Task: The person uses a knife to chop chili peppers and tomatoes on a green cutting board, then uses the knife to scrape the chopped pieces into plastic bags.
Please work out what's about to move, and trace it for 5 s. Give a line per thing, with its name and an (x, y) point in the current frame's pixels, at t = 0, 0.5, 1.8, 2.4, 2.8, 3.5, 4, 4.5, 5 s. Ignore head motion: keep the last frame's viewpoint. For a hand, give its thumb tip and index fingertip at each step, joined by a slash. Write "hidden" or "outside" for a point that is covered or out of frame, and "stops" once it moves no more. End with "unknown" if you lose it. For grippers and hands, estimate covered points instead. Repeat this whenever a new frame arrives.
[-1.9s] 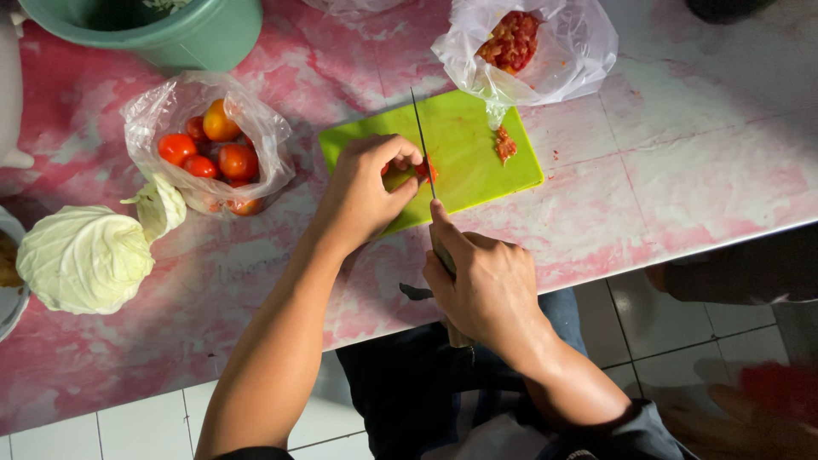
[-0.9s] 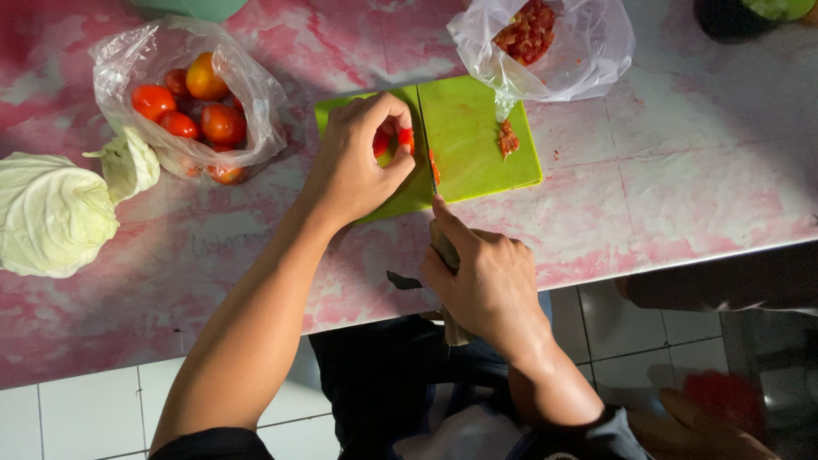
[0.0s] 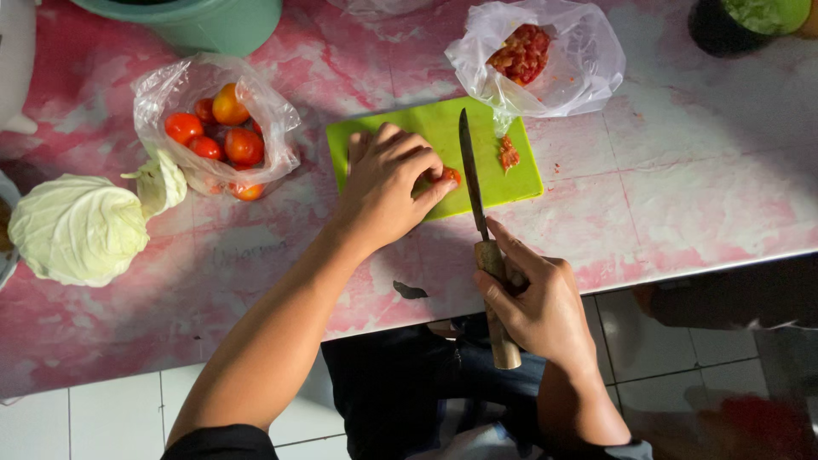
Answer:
wooden-handled knife: (484, 238) (460, 243) (489, 217) (499, 232) (497, 234) (490, 224) (475, 231) (474, 236) (474, 240)
tomato slices: (449, 176) (450, 180) (452, 181) (466, 180) (462, 180) (459, 185) (457, 186) stops
left hand: (445, 190)/(433, 181) (436, 191)/(437, 186) (437, 182)/(458, 181) (453, 185)/(459, 183) (451, 183)/(459, 177) (446, 192)/(457, 188) (451, 192)/(455, 186) (450, 194)/(453, 184) (442, 192)/(445, 181)
right hand: (480, 277)/(491, 217) (457, 284)/(462, 223) (484, 265)/(495, 202) (502, 277)/(500, 218) (497, 282)/(489, 226) (490, 263)/(486, 205) (468, 270)/(469, 209) stops

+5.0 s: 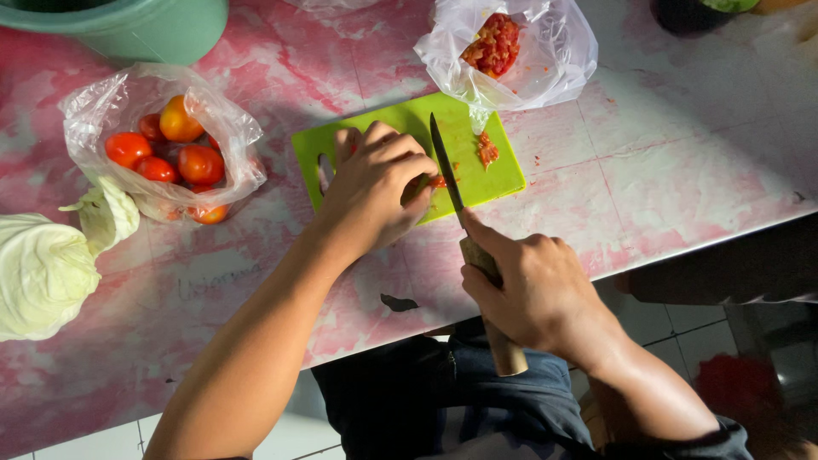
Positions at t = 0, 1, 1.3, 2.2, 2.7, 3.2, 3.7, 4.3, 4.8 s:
wooden-handled knife: (470, 240) (467, 229) (459, 222) (460, 235) (467, 225) (456, 227) (444, 217) (439, 212) (448, 223)
tomato slices: (440, 181) (434, 182) (443, 179) (442, 175) (463, 154) hidden hidden hidden hidden
left hand: (429, 191)/(431, 180) (424, 191)/(427, 184) (426, 192)/(427, 185) (399, 177)/(397, 172) (417, 184)/(412, 180) (415, 180)/(416, 178) (416, 183)/(420, 178) (415, 183)/(417, 180) (407, 181)/(409, 180)
right hand: (469, 276)/(461, 211) (464, 265)/(457, 199) (455, 263)/(450, 197) (463, 272)/(454, 207) (473, 264)/(463, 200) (454, 259)/(444, 197) (443, 254)/(438, 193) (438, 247)/(432, 188) (448, 256)/(436, 193)

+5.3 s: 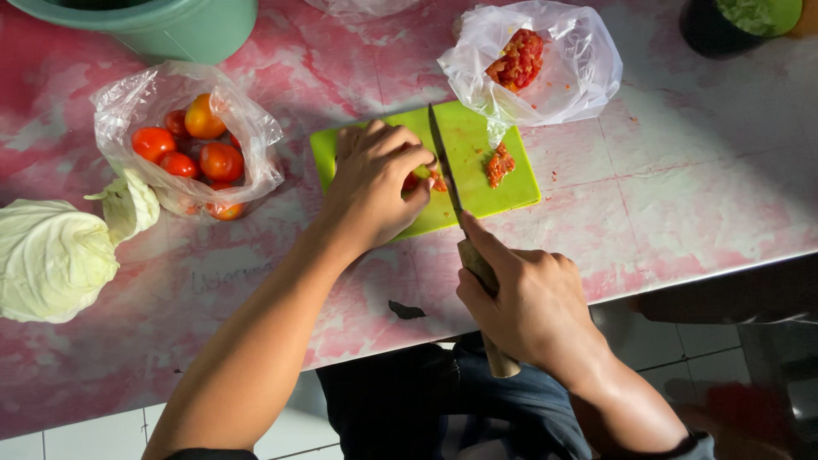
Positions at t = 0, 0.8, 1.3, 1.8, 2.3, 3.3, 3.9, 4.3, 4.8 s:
wooden-handled knife: (467, 238) (483, 251) (472, 240) (461, 237) (458, 223) (463, 222) (457, 213) (445, 229) (496, 229)
left hand: (420, 185)/(421, 173) (431, 191)/(424, 190) (432, 190)/(433, 188) (435, 190)/(437, 188) (432, 193)/(434, 190) (431, 190)/(428, 184) (427, 187)/(425, 182) (405, 177)/(401, 167) (395, 184)/(400, 164)
right hand: (463, 279)/(462, 214) (485, 287)/(484, 224) (467, 272)/(463, 213) (455, 273)/(453, 212) (455, 261)/(458, 202) (453, 256)/(467, 193) (456, 240)/(450, 193) (440, 259)/(442, 205) (493, 259)/(495, 211)

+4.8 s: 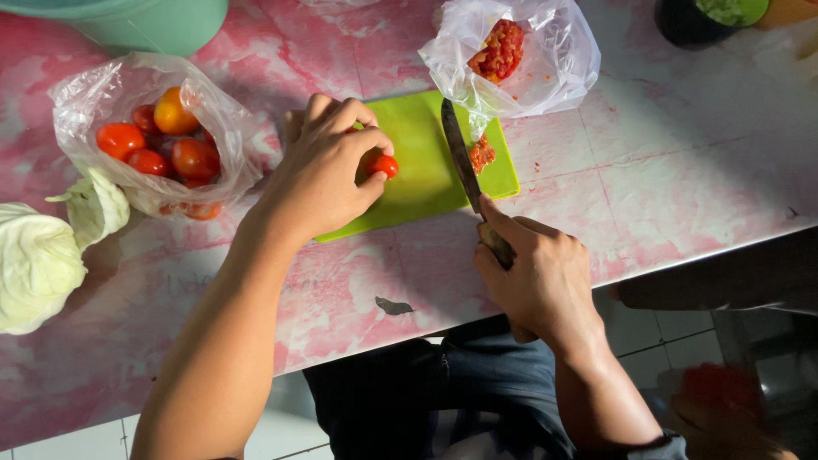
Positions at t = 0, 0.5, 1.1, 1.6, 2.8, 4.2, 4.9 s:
wooden-handled knife: (483, 220) (478, 218) (478, 218) (445, 205) (431, 213) (434, 217) (428, 214)
red tomato chunk: (383, 166) (394, 171) (383, 125) (407, 162) stops
left hand: (379, 180)/(383, 160) (401, 180)/(396, 165) (377, 122)/(380, 100) (405, 177)/(404, 154) (406, 175)/(397, 154) (410, 176)/(403, 163) (411, 175)/(402, 159)
right hand: (482, 250)/(481, 202) (476, 259)/(485, 211) (478, 264)/(486, 215) (446, 257)/(449, 197) (429, 266)/(428, 203) (429, 262)/(426, 202) (423, 258)/(424, 198)

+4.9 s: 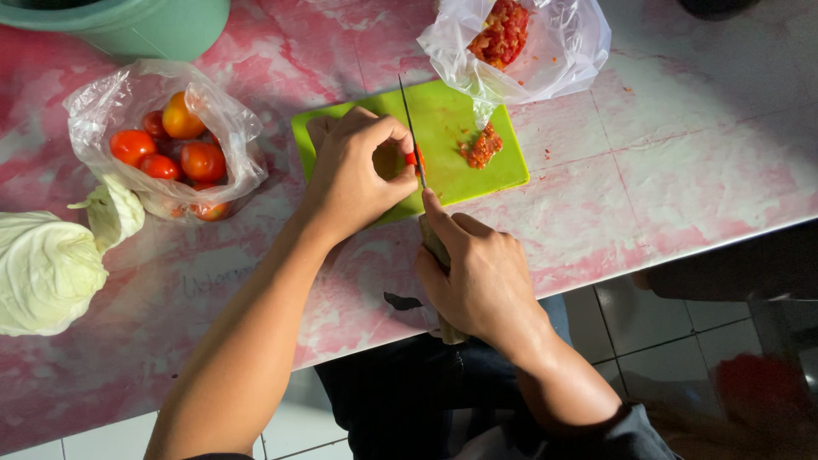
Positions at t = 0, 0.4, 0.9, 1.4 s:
wooden-handled knife: (428, 208) (424, 208) (457, 199) (455, 200)
red tomato chunk: (412, 157) (391, 143) (385, 153) hidden
left hand: (412, 170)/(403, 154) (399, 149)/(390, 133) (393, 158)/(385, 157) (415, 170)/(409, 158)
right hand: (423, 252)/(424, 193) (420, 248)/(421, 186) (457, 249)/(456, 186) (456, 249)/(457, 185)

